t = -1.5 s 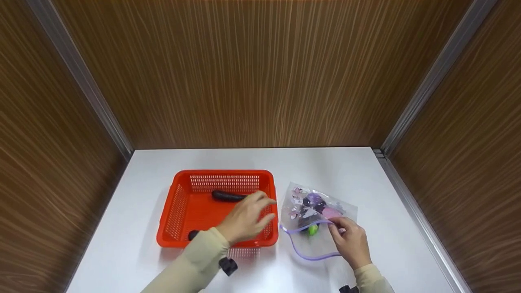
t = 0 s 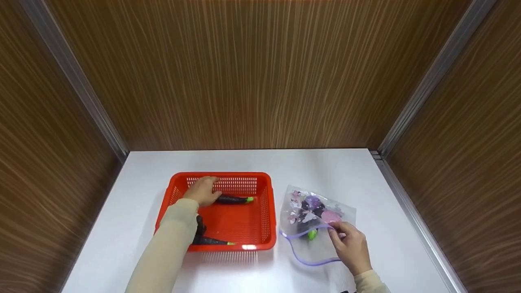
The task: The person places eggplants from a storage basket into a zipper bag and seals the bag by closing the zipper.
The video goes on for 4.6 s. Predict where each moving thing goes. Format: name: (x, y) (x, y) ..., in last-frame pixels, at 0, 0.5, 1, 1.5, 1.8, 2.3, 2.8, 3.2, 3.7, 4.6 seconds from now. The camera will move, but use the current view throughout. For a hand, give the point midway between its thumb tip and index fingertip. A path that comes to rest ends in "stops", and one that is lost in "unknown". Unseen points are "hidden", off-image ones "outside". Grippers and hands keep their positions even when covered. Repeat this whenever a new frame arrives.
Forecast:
left hand: (225, 183) (219, 188) (219, 194) (222, 196) (223, 197) (225, 197) (224, 199) (224, 203) (222, 201) (223, 195)

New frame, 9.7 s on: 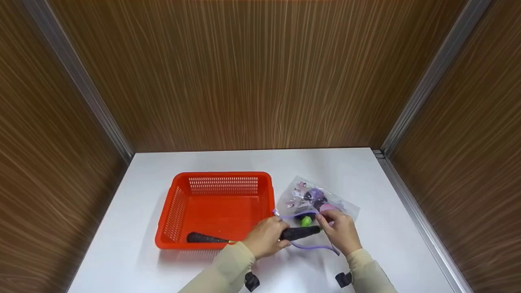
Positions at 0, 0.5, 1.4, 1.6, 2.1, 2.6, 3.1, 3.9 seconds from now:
dark purple eggplant with green stem: (303, 233) (313, 236) (316, 235) (317, 235) (316, 231) (314, 228) stops
left hand: (293, 236) (305, 237) (311, 236) stops

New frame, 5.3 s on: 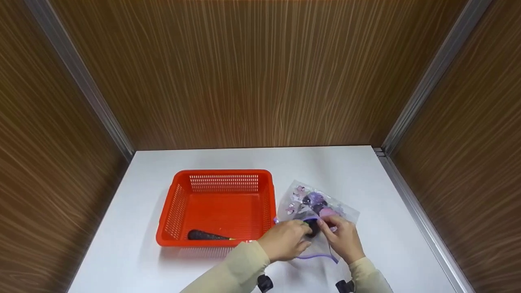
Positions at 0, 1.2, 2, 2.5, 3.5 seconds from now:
left hand: (315, 236) (244, 217) (202, 199) (194, 201) (199, 214)

